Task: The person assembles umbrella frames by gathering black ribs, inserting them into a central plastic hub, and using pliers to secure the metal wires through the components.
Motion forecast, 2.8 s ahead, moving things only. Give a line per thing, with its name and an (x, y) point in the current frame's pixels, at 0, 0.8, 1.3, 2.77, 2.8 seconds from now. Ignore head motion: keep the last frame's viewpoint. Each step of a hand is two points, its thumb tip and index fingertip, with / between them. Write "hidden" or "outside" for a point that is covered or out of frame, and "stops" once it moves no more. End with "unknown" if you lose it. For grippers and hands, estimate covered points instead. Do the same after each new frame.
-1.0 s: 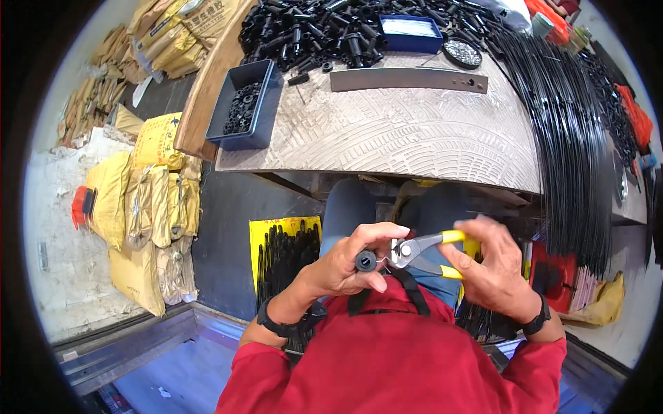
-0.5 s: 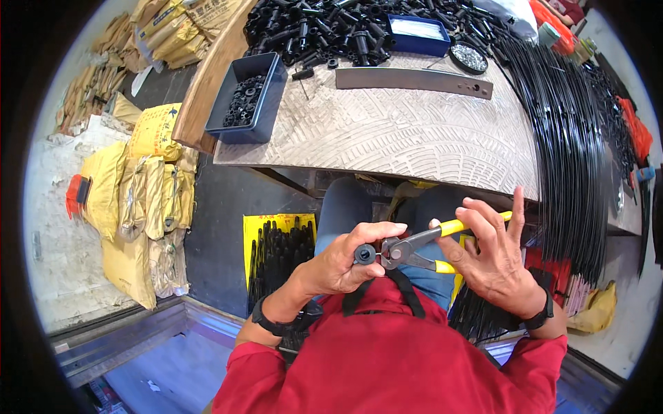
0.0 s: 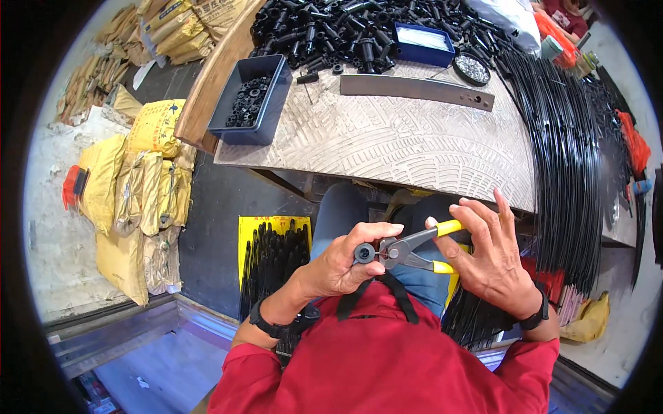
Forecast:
yellow-handled cutting pliers: (425, 249) (412, 225) (483, 57) stops
black plastic hub with umbrella ribs: (364, 254) (349, 225) (371, 234) (355, 221) (354, 222)
left hand: (384, 276)/(392, 228) (346, 238)/(374, 205) (368, 244)/(393, 223) (344, 228)/(377, 211) (343, 229)/(376, 212)
right hand: (453, 250)/(437, 230) (421, 234)/(425, 227) (481, 76)/(487, 75) (475, 76)/(478, 70) (477, 74)/(481, 68)

